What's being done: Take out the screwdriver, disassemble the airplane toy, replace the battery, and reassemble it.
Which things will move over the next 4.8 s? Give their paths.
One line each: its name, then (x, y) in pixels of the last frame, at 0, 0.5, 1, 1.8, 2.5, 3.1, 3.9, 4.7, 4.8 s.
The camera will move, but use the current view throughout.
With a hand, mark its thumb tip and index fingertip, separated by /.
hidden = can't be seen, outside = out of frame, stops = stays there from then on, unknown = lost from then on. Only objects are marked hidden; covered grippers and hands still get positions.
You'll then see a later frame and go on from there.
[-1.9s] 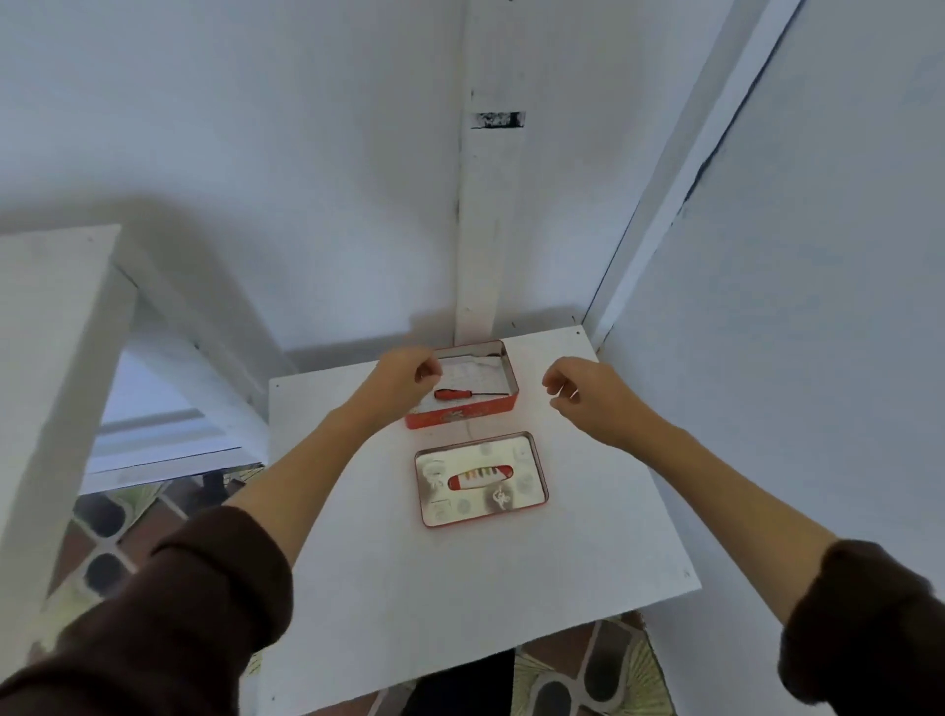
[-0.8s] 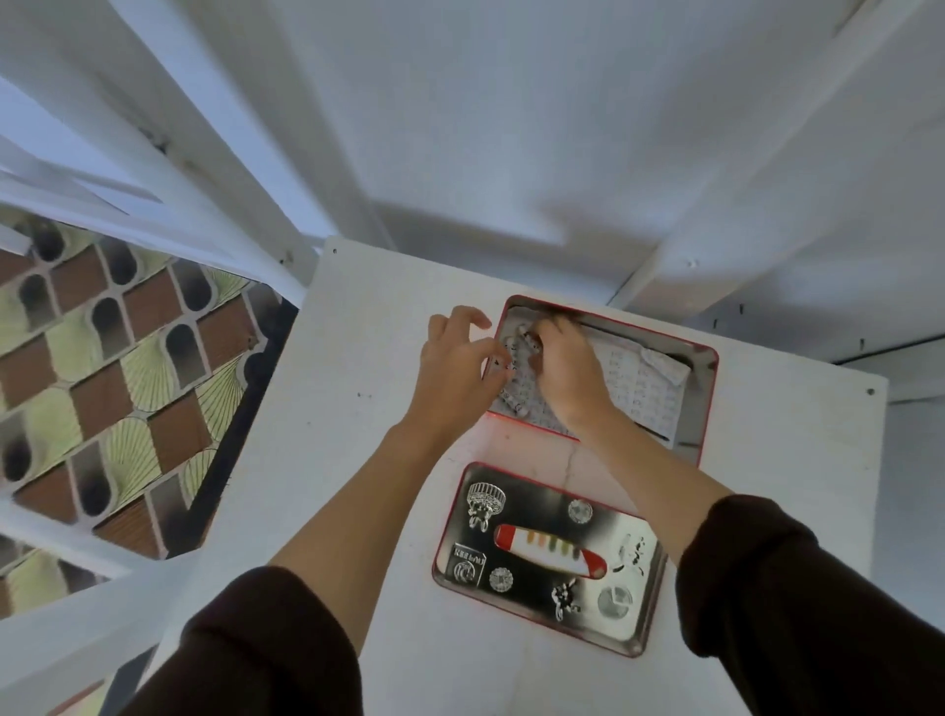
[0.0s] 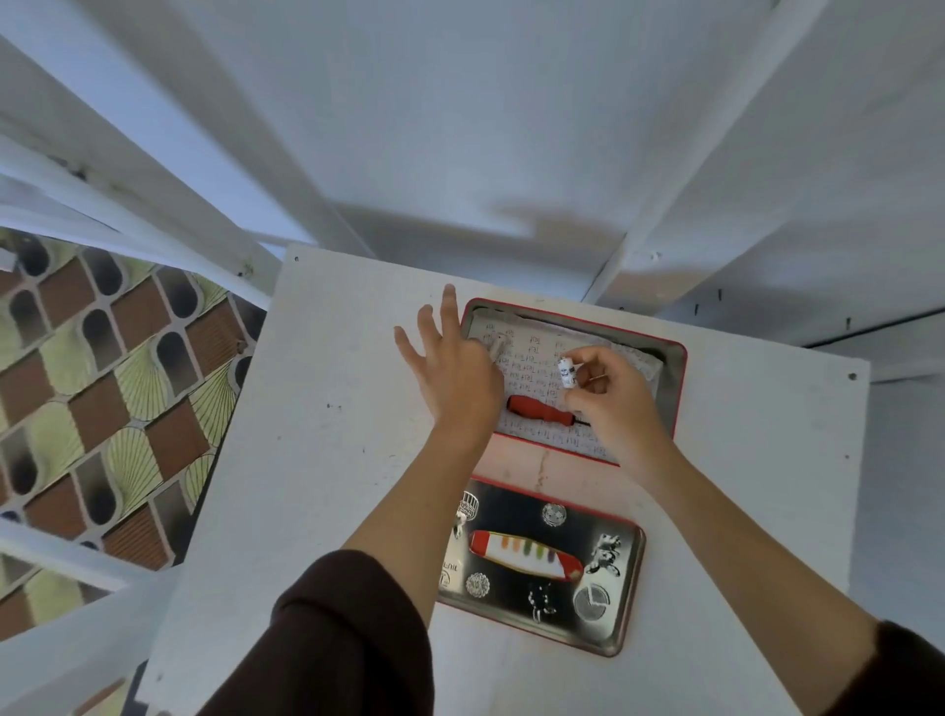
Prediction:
red-handled screwdriver: (561, 416) (561, 416) (561, 416) (550, 387) hidden hidden hidden hidden hidden
bunch of white batteries: (569, 372) (501, 384) (584, 356) (641, 404) hidden hidden hidden hidden hidden
white battery: (498, 350) (466, 323) (494, 370) hidden hidden hidden hidden hidden hidden
left hand: (490, 356)/(481, 358) (464, 344)/(454, 340) (501, 366)/(527, 367) (523, 398)/(514, 389) unknown
right hand: (559, 392)/(559, 358) (475, 396)/(479, 386) (585, 346)/(568, 332) (638, 385)/(619, 378) unknown

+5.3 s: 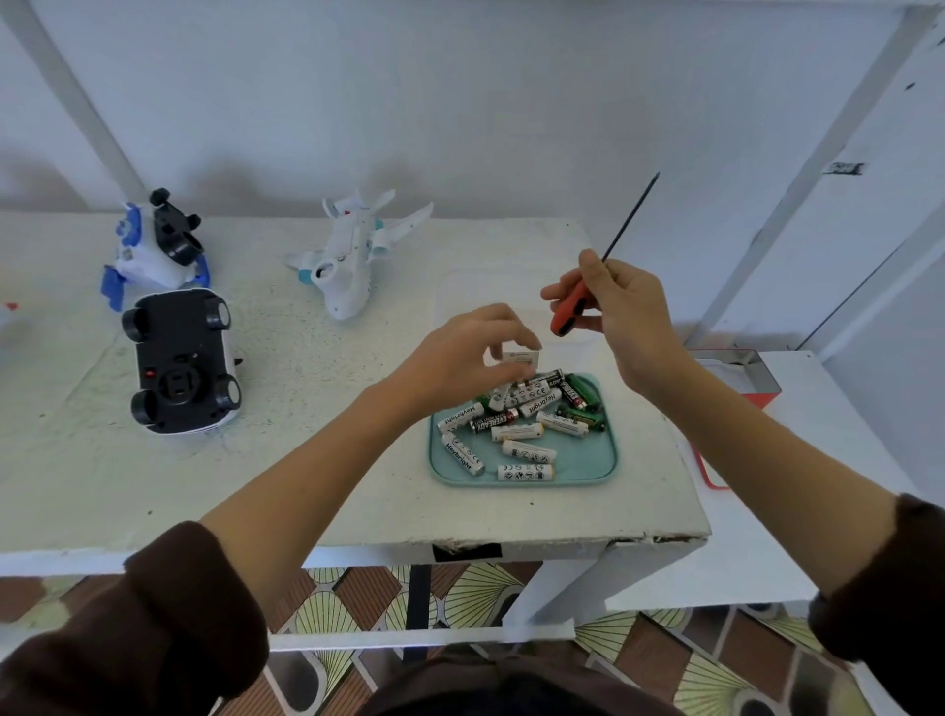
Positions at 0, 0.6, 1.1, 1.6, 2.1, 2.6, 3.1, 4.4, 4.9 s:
red-handled screwdriver: (598, 266) (530, 248) (423, 235) (388, 219) (389, 230) (411, 189) (384, 198) (368, 249) (372, 254)
white toy airplane: (351, 258) (351, 258) (351, 258) (348, 246) (354, 248) (349, 205) (329, 219) (313, 229) (314, 229)
white battery cover: hidden hidden hidden hidden (343, 236) (340, 195) (325, 217) (312, 230) (312, 230)
left hand: (530, 365)/(536, 348) (413, 293)/(428, 292) (325, 271)/(332, 264) (343, 259)/(320, 236) (335, 251)/(305, 250) (365, 236)/(305, 184) (366, 264)/(289, 189) (363, 269)/(282, 209) (364, 266)/(283, 209)
right hand: (585, 254)/(561, 288) (523, 239)/(510, 278) (424, 243)/(412, 256) (383, 233)/(380, 227) (363, 228)/(371, 221) (382, 195)/(367, 192) (366, 202)/(368, 198) (370, 246)/(365, 250) (375, 249)/(369, 252)

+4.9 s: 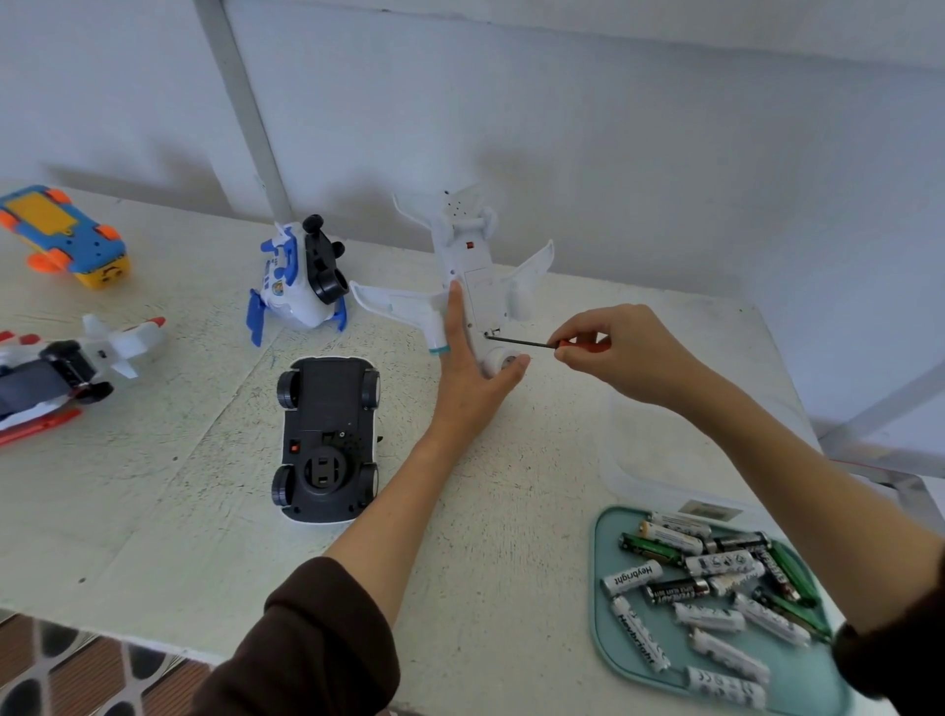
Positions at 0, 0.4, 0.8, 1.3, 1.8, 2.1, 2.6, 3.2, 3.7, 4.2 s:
red-handled screwdriver: (549, 345) (550, 342) (553, 332) (551, 332) (551, 329) (545, 322) (548, 329) (554, 325) (551, 333) (559, 340)
left hand: (529, 351)/(456, 275) (527, 354)/(457, 279) (529, 355)/(465, 280) (523, 352)/(463, 276) (521, 350)/(459, 278) (518, 349)/(454, 279) (519, 350)/(460, 276) (517, 348)/(464, 278) (516, 345)/(457, 273) (508, 350)/(454, 282)
right hand: (556, 342)/(544, 341) (554, 340)/(542, 339) (560, 280)/(581, 351) (552, 288)/(581, 338) (554, 289)/(581, 338) (546, 290)/(563, 318) (552, 296)/(572, 334) (562, 326)/(552, 312) (555, 325)/(557, 319) (567, 335)/(559, 328)

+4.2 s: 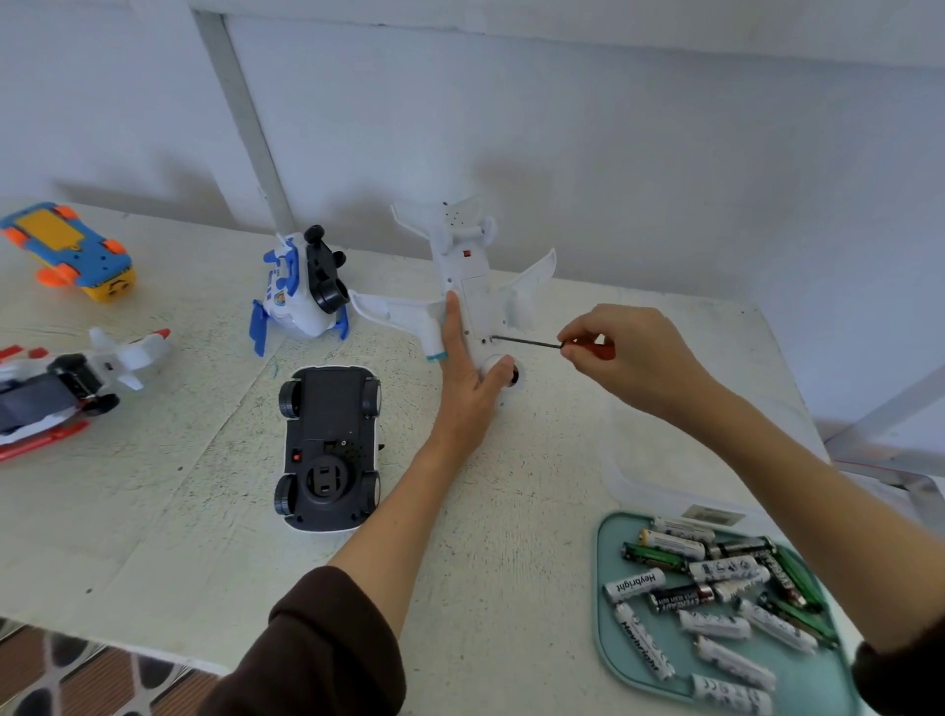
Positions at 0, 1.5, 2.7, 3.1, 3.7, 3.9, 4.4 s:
red-handled screwdriver: (558, 345) (538, 347) (562, 335) (569, 331) (575, 341) (574, 339) (585, 343)
white toy airplane: (472, 300) (459, 288) (501, 290) (502, 286) (508, 294) (509, 293) (496, 299)
white battery cover: (478, 309) (455, 282) (501, 298) (503, 298) (512, 306) (511, 305) (525, 318)
left hand: (508, 357)/(453, 290) (482, 319)/(438, 272) (502, 349)/(482, 268) (511, 348)/(487, 260) (510, 362)/(497, 275) (513, 360)/(497, 273) (497, 356)/(474, 282)
right hand: (566, 341)/(558, 334) (549, 352)/(545, 358) (543, 353)/(511, 288) (549, 344)/(512, 287) (554, 352)/(513, 305) (553, 350)/(510, 304) (568, 355)/(529, 308)

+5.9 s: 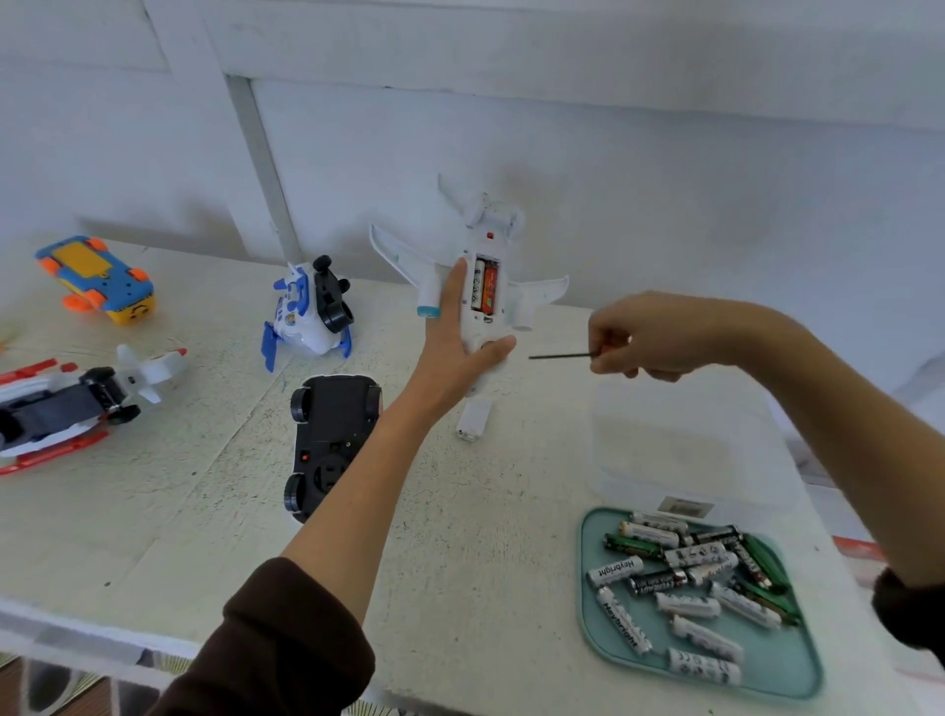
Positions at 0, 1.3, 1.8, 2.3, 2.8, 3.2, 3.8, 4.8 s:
red-handled screwdriver: (589, 354) (743, 332) (778, 340) (799, 364) (819, 376) (797, 354) (816, 377) (737, 375)
white toy airplane: (486, 286) (664, 292) (692, 315) (704, 341) (702, 339) (708, 326) (711, 328) (717, 316)
red battery: (489, 288) (665, 303) (688, 326) (699, 352) (606, 452) stops
white battery: (478, 283) (645, 297) (670, 319) (683, 343) (684, 342) (688, 331) (694, 338) (652, 462)
left hand: (510, 336)/(465, 260) (657, 360)/(654, 263) (660, 379)/(690, 287) (658, 395)/(709, 310) (654, 393)/(703, 308) (673, 392)/(712, 297) (664, 388)/(710, 298) (694, 384)/(712, 285)
right hand: (590, 363)/(604, 365) (744, 339)/(746, 328) (780, 332)/(777, 332) (801, 359)/(801, 361) (825, 375)/(821, 376) (803, 357)/(807, 357) (819, 384)/(825, 387) (740, 370)/(739, 362)

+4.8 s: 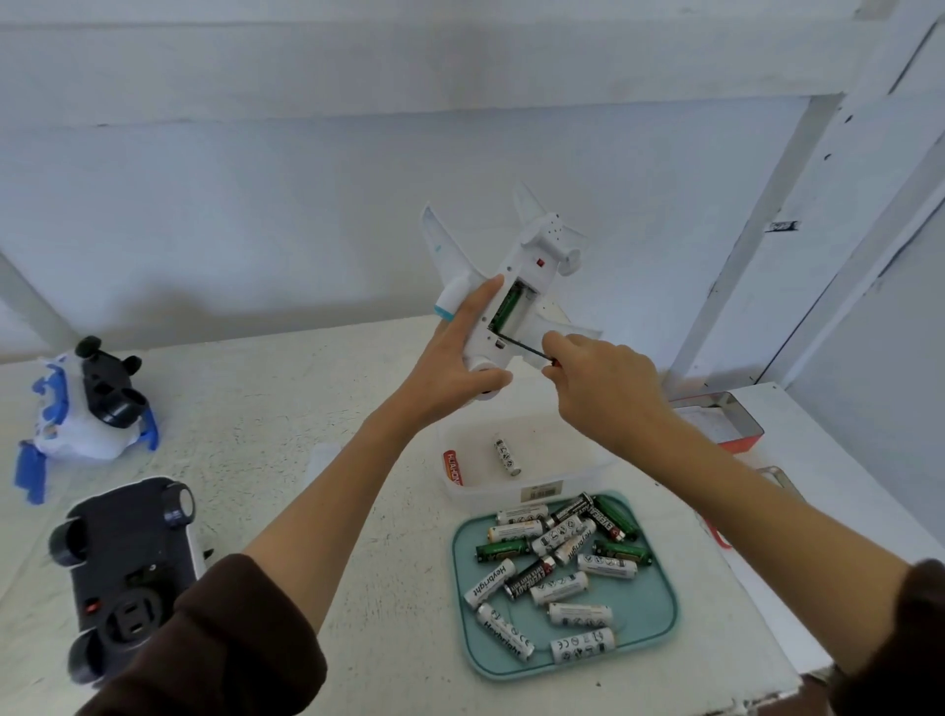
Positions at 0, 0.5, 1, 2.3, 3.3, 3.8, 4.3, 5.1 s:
red-handled screwdriver: (546, 356) (545, 360) (580, 323) (607, 339) (522, 412) (371, 580) (367, 612) (369, 612)
white toy airplane: (514, 306) (507, 294) (519, 303) (535, 327) (423, 318) (294, 387) (300, 397) (463, 342)
green battery: (506, 307) (503, 297) (509, 314) (528, 335) (520, 451) stops
left hand: (514, 375)/(502, 278) (516, 360)/(492, 264) (512, 376)/(508, 281) (501, 385)/(537, 298) (429, 385)/(409, 290) (321, 453)/(268, 358) (334, 470)/(278, 367) (477, 416)/(442, 315)
right hand: (547, 351)/(546, 343) (553, 374)/(560, 371) (580, 316)/(589, 315) (606, 334)/(614, 333) (534, 422)/(518, 419) (389, 583)/(362, 578) (395, 602)/(356, 585) (484, 593)/(469, 578)

